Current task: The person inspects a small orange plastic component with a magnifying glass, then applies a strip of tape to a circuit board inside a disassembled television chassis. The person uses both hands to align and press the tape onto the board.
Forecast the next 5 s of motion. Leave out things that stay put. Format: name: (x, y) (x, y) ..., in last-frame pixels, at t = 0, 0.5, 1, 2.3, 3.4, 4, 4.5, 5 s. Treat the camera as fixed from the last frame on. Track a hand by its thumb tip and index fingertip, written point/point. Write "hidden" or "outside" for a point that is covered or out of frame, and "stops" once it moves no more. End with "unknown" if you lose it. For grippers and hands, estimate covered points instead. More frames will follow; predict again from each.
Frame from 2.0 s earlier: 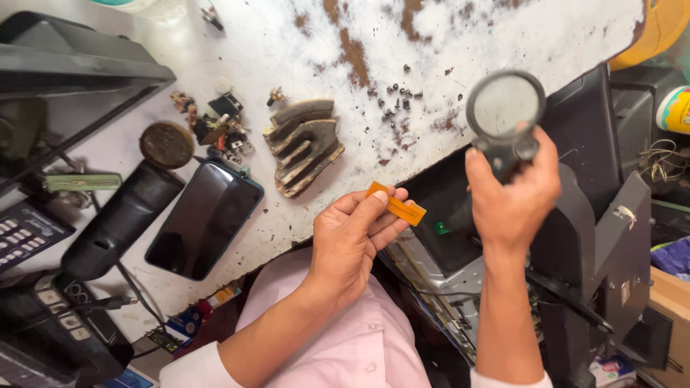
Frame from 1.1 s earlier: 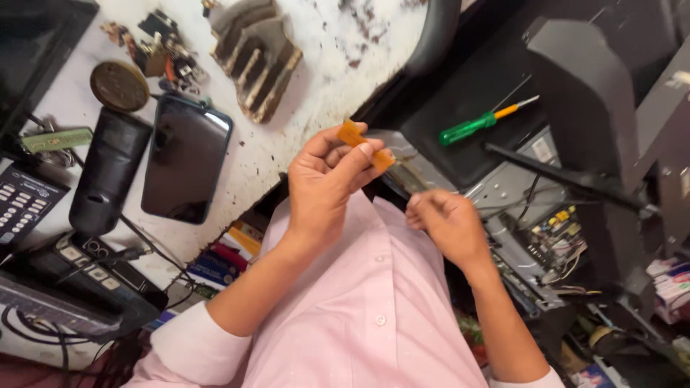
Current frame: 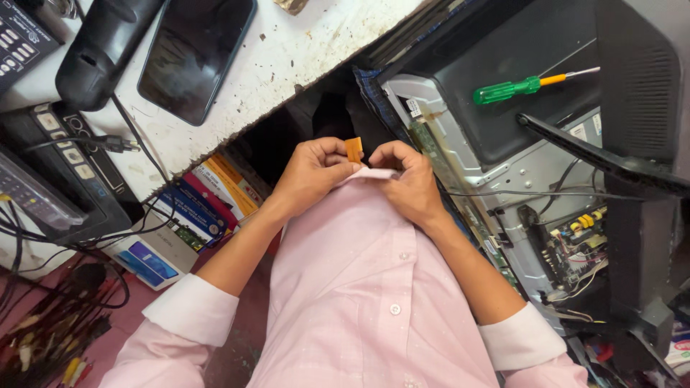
small orange flex strip: (355, 152) (351, 155) (352, 150) (358, 127) hidden hidden hidden hidden
left hand: (358, 164)/(360, 158) (353, 172)/(353, 166) (356, 164)/(357, 163) (347, 122)/(356, 119) (358, 149)/(368, 143) (359, 148)/(368, 148) (362, 151)/(366, 157) (363, 157)/(365, 160)
right hand: (364, 175)/(370, 164) (371, 180)/(360, 168) (374, 180)/(363, 164) (394, 198)/(375, 187) (373, 145)/(374, 134) (369, 147)/(371, 135) (368, 148)/(369, 137) (367, 153)/(368, 141)

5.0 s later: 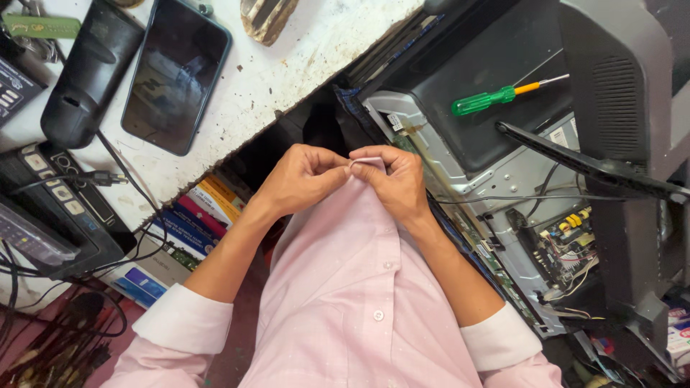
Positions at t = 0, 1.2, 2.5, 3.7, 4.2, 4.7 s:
small orange flex strip: hidden (396, 205) (467, 281) (477, 262) (478, 257) (481, 267)
left hand: (348, 173)/(351, 176) (375, 206)/(380, 195) (456, 290)/(463, 276) (474, 260)/(469, 258) (467, 270)/(472, 263) (470, 270)/(480, 266)
right hand: (353, 168)/(353, 157) (399, 218)/(403, 211) (464, 282)/(467, 277) (478, 264)/(473, 263) stops

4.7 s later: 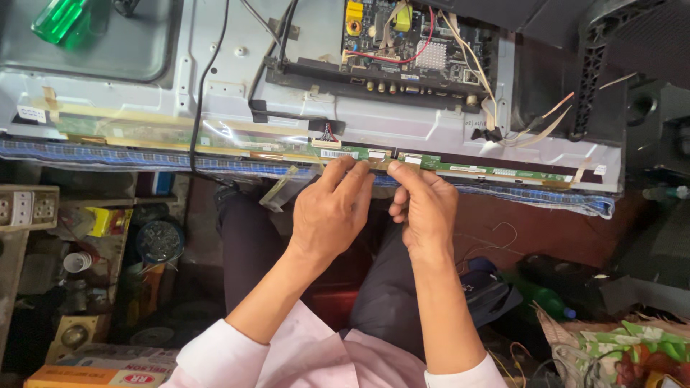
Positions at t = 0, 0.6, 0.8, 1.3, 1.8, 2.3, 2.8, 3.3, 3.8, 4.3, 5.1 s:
left hand: (370, 181)/(365, 161) (371, 176)/(370, 162) (367, 178)/(370, 159) (366, 183)/(370, 160) (357, 185)/(370, 159) (357, 186)/(369, 160) (357, 187)/(369, 160) (359, 185)/(370, 161) stops
right hand: (395, 165)/(396, 175) (395, 165)/(395, 174) (395, 166)/(393, 174) (396, 166)/(393, 170) (395, 164)/(395, 171) (395, 163)/(394, 176) (402, 180)/(425, 169) (384, 179)/(386, 163) (393, 181)/(392, 168) (389, 174)/(390, 167) (386, 173)/(389, 167)

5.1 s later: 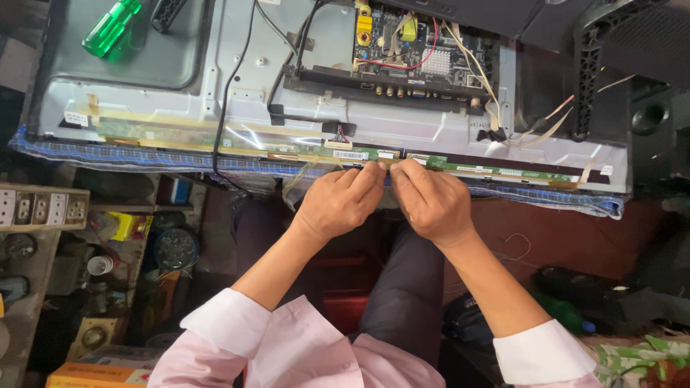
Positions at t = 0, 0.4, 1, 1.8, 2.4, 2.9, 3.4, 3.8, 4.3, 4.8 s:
small orange flex strip: (390, 164) (389, 163) (391, 163) (390, 165) (390, 163) (392, 162) (389, 160) (386, 161) (392, 165) (404, 166)
right hand: (396, 173)/(398, 167) (397, 178)/(396, 161) (394, 171)/(401, 160) (398, 174)/(398, 159) (395, 172)/(397, 158) (399, 170)/(405, 162) (399, 165)/(393, 154) (401, 174)/(391, 156) (406, 175)/(402, 160) (429, 170)/(421, 177)

